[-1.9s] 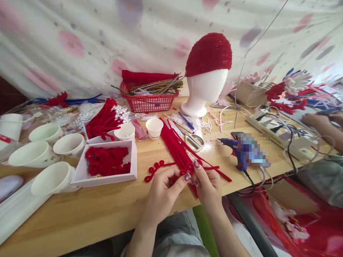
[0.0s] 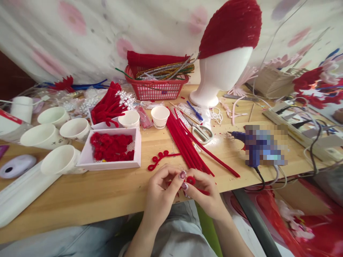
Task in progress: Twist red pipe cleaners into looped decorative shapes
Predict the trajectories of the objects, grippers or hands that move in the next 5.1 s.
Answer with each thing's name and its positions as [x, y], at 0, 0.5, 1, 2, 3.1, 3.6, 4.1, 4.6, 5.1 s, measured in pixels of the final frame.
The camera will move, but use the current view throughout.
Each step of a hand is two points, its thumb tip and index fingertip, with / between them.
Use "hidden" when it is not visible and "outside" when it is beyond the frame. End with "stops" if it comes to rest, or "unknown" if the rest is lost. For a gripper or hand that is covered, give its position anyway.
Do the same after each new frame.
looped red pipe cleaner: [190, 181] [192, 170] [192, 173] [184, 176] [159, 155] [157, 156] [158, 154] [160, 153] [164, 157]
left hand: [183, 170]/[184, 181] [187, 167]/[185, 174] [188, 173]/[186, 172] [184, 180]/[175, 174] [156, 170]/[150, 161] [149, 170]/[153, 164] [146, 170]/[154, 159] [157, 161]/[158, 157] [154, 166]/[163, 155]
right hand: [181, 185]/[184, 190] [189, 171]/[187, 173] [190, 177]/[189, 174] [191, 173]/[190, 179] [163, 153]/[164, 159] [163, 153]/[167, 158] [166, 153]/[162, 151] [166, 152]/[166, 156] [173, 158]/[168, 152]

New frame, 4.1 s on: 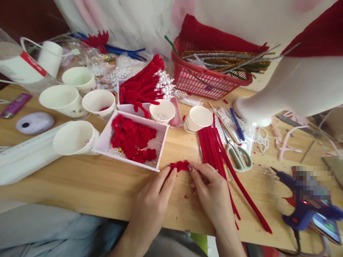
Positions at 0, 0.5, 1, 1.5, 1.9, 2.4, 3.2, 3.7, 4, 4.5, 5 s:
looped red pipe cleaner: [181, 166] [183, 165] [187, 172] [187, 175] [191, 176] [191, 175] [193, 174] [188, 173] [186, 173] [186, 170] [195, 174]
looped red pipe cleaner: [177, 168] [180, 167] [184, 174] [186, 177] [190, 177] [190, 176] [191, 175] [186, 174] [184, 175] [184, 172] [193, 176]
left hand: [165, 182]/[175, 170] [178, 175]/[180, 169] [173, 179]/[185, 169] [179, 180]/[185, 174] [187, 177]/[191, 172] [188, 177]/[192, 169] [191, 177]/[195, 167] [178, 176]/[187, 162] [173, 181]/[181, 176] [174, 181]/[178, 171] [198, 184]/[196, 167]
right hand: [191, 168]/[185, 162] [191, 167]/[188, 170] [197, 178]/[192, 167] [198, 178]/[188, 174] [205, 181]/[194, 174] [204, 182]/[195, 182] [211, 183]/[196, 175] [210, 182]/[194, 177] [209, 181]/[195, 178] [202, 180]/[199, 175] [209, 179]/[203, 182]

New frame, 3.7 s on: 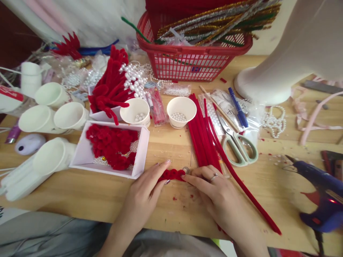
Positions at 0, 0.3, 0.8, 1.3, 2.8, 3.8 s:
looped red pipe cleaner: [173, 174] [172, 174] [172, 171] [180, 176] [199, 256] [186, 242]
looped red pipe cleaner: [171, 176] [170, 176] [170, 174] [178, 179] outside [180, 247]
left hand: [163, 179]/[170, 163] [158, 184]/[165, 179] [159, 184]/[160, 175] [182, 187]/[178, 169] [198, 248]/[212, 246] [184, 245]/[202, 229]
right hand: [200, 182]/[182, 177] [198, 181]/[182, 178] [192, 180]/[188, 175] [196, 180]/[191, 183] outside outside/[222, 254]

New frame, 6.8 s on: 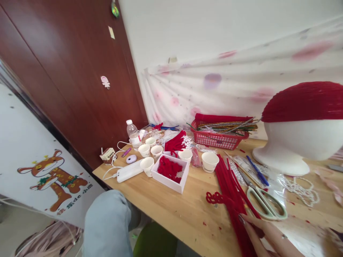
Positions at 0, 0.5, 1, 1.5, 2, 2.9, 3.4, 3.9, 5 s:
looped red pipe cleaner: hidden [217, 194] [213, 199] [203, 195] [204, 197] [198, 182] stops
looped red pipe cleaner: hidden [215, 196] [212, 201] [202, 197] [202, 198] [196, 184] stops
long red pipe cleaner: [241, 191] [241, 191] [241, 191] [241, 191] [241, 191] [282, 197] [280, 208] [269, 204] [263, 222]
short red pipe cleaner: hidden hidden hidden hidden hidden [266, 197] [263, 199] [275, 196] [256, 195]

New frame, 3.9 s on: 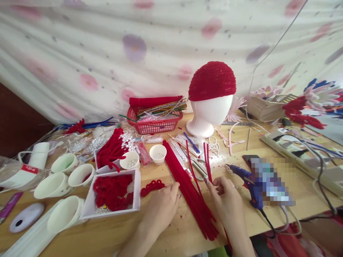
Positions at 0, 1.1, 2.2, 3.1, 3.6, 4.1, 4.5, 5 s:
long red pipe cleaner: [213, 189] [210, 202] [214, 210] stops
short red pipe cleaner: [208, 166] [198, 169] [226, 116] [181, 137] [194, 133] [165, 149] [145, 181] [151, 194]
thin wooden stick: [182, 146] [182, 146] [182, 146] [182, 146] [188, 136] [158, 154] [143, 190] [157, 200]
left hand: [176, 193]/[179, 188] [188, 188]/[195, 186] [188, 176]/[186, 169] [162, 230]/[166, 229] [165, 232]/[170, 232] [106, 174]/[131, 166] [111, 186]/[124, 180] [122, 194]/[132, 190]
right hand: [208, 179]/[213, 189] [204, 181]/[205, 190] [239, 138]/[238, 140] [181, 142]/[183, 140] [184, 135]/[185, 135] [171, 163]/[181, 164] [160, 191]/[165, 191] [169, 180]/[176, 189]

